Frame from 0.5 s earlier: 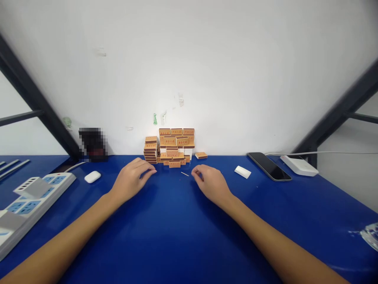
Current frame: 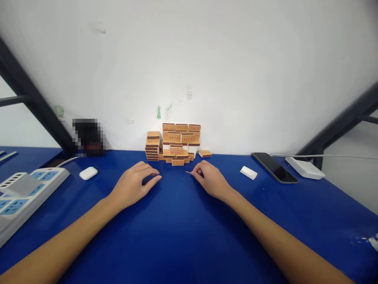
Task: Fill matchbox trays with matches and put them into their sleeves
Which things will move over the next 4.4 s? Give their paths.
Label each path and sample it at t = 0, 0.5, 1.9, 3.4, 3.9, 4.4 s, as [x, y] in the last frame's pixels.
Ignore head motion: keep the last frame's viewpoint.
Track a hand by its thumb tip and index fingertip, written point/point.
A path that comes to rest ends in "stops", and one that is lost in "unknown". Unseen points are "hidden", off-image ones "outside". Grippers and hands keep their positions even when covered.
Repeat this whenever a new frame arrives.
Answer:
wooden matchstick: [189, 173] [213, 159] [199, 178] [234, 165] stops
left hand: [159, 177]/[159, 176] [149, 166]/[149, 162] [161, 181]/[163, 180] [157, 177]/[156, 181] [163, 185]/[161, 191] [155, 172]/[154, 174]
right hand: [194, 172]/[195, 175] [218, 159]/[219, 160] [205, 177]/[206, 181] [196, 176]/[198, 181] [186, 187]/[189, 191] [183, 192]/[189, 195]

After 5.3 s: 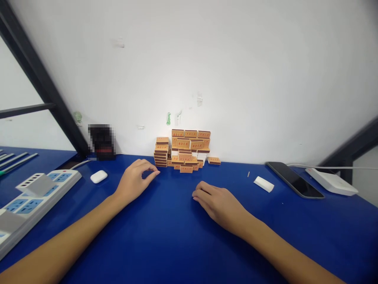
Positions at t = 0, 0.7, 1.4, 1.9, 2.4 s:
left hand: [159, 170]/[157, 172] [161, 172]/[160, 175] [161, 174]/[160, 176] [161, 174]/[161, 176] [159, 161]/[149, 152]
right hand: [197, 196]/[195, 199] [196, 199]/[194, 201] [196, 198]/[194, 199] [199, 194]/[196, 197] [207, 186]/[205, 188]

